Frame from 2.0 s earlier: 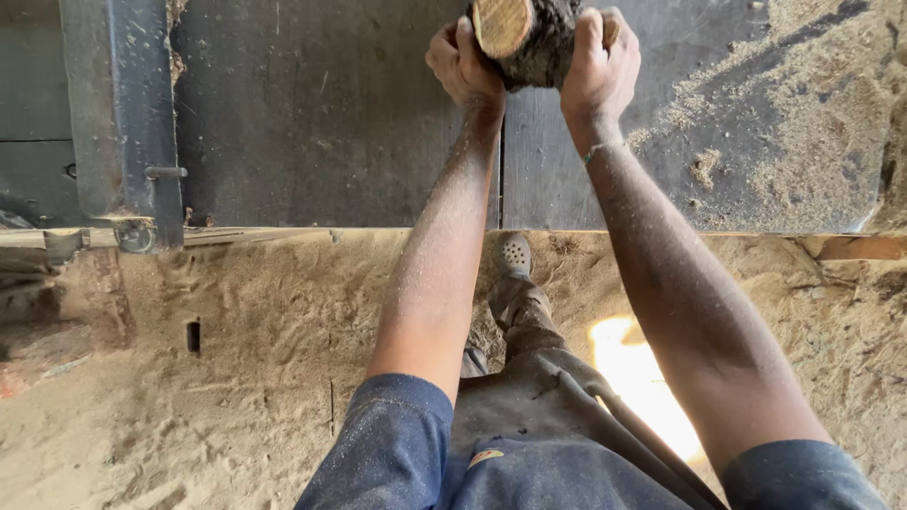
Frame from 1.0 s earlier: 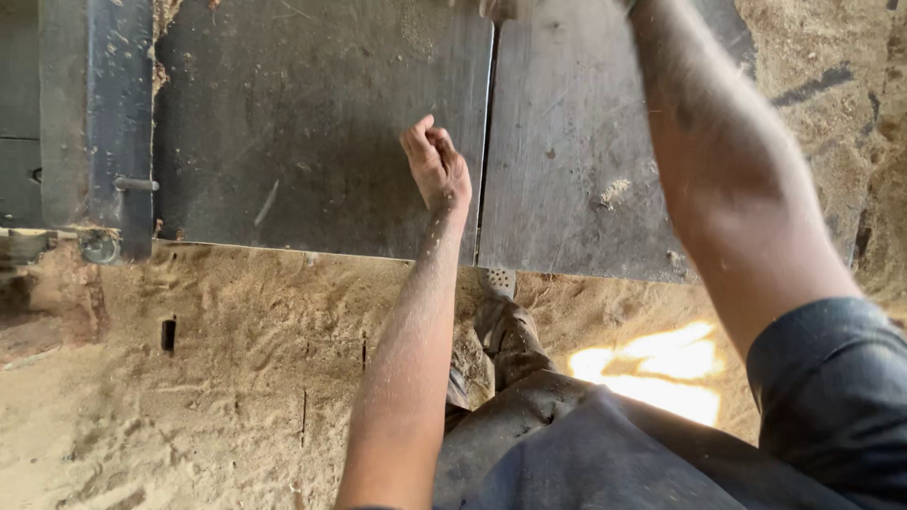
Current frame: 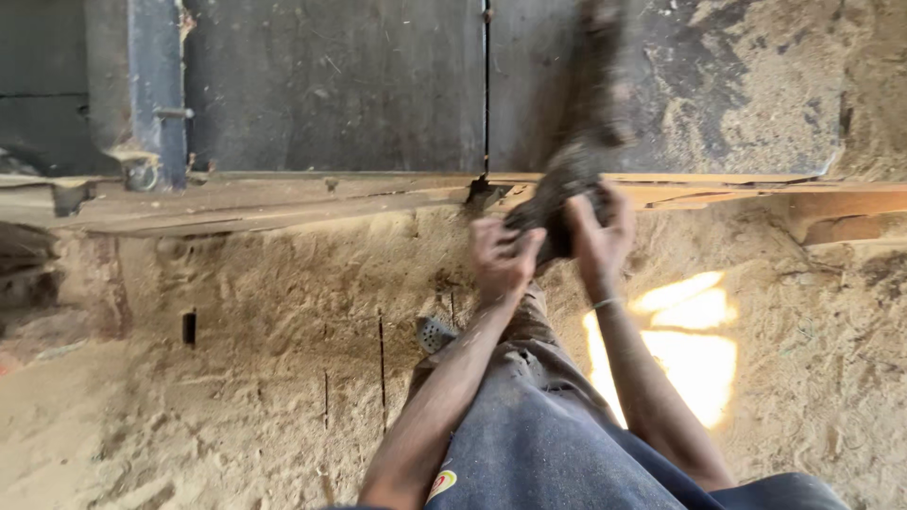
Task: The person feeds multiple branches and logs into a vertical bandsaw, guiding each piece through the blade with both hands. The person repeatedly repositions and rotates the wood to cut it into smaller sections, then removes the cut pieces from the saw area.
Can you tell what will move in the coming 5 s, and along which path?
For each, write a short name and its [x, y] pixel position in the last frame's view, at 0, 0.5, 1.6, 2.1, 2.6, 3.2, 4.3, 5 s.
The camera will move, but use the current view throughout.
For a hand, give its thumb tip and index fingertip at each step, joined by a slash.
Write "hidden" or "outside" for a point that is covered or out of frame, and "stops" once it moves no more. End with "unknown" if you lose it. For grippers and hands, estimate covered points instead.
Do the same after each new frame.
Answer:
knobby dark-barked log: [584, 127] [496, 76] outside outside hidden hidden hidden hidden
forked branch with pale cut ends: hidden outside outside outside outside [502, 76] [502, 36] outside
left hand: [534, 231]/[508, 220] [456, 163]/[452, 165] [432, 10]/[440, 31] outside/[408, 7] [494, 87]/[481, 77] [479, 186]/[452, 123] [454, 74]/[451, 74] [410, 59]/[376, 41]
right hand: [577, 203]/[594, 185] [500, 114]/[526, 94] [506, 42]/outside outside [764, 20]/outside [455, 137]/[515, 92] [583, 42]/[583, 40] [601, 58]/[603, 48]

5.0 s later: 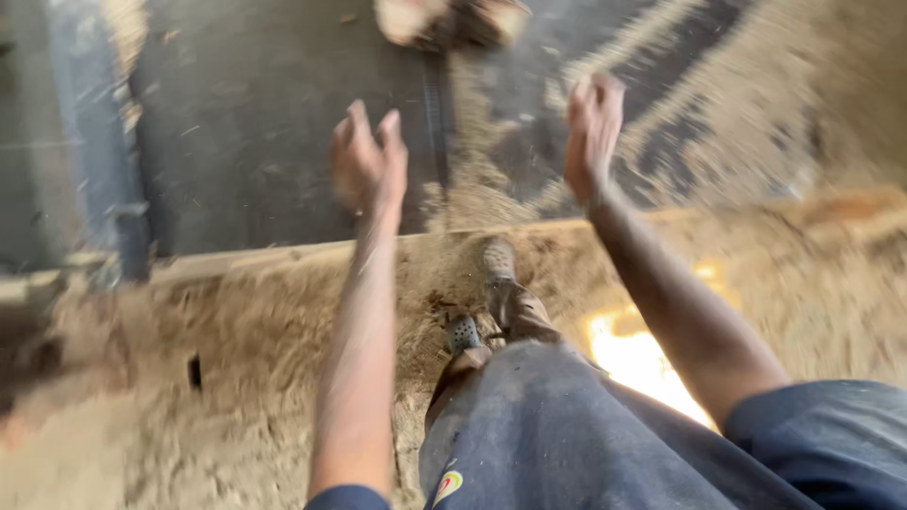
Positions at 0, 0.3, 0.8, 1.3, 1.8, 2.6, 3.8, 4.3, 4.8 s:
long weathered split log: hidden hidden hidden hidden [711, 154] [511, 192] [504, 130] [504, 102] [509, 83]
left hand: [395, 118]/[359, 103] [327, 253]/[290, 241] [541, 297]/[542, 283] [707, 281]/[695, 259] [715, 335]/[695, 295] [586, 319]/[580, 310] [557, 215]/[556, 213] [546, 192]/[540, 212] [540, 137]/[529, 165]
right hand: [582, 93]/[582, 81] [702, 377]/[716, 372] [867, 311]/outside outside [682, 224]/[732, 207] [569, 370]/[611, 306] [534, 282]/[579, 208] [530, 235]/[574, 163] [523, 178]/[566, 118]

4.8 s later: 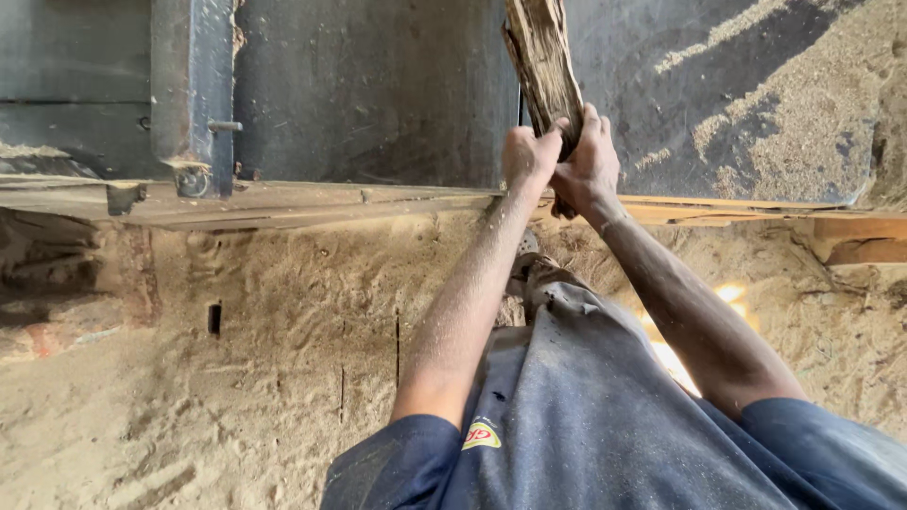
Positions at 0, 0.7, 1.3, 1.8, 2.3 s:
long weathered split log: [543, 64] [538, 59] [570, 13] hidden hidden
left hand: [564, 123]/[549, 149] [557, 114]/[531, 142] [554, 111]/[504, 92] [535, 162]/[544, 156] [605, 185]/[607, 174]
right hand: [540, 157]/[592, 106] [536, 135]/[590, 91] [536, 85]/[601, 46] [580, 214]/[583, 200] outside

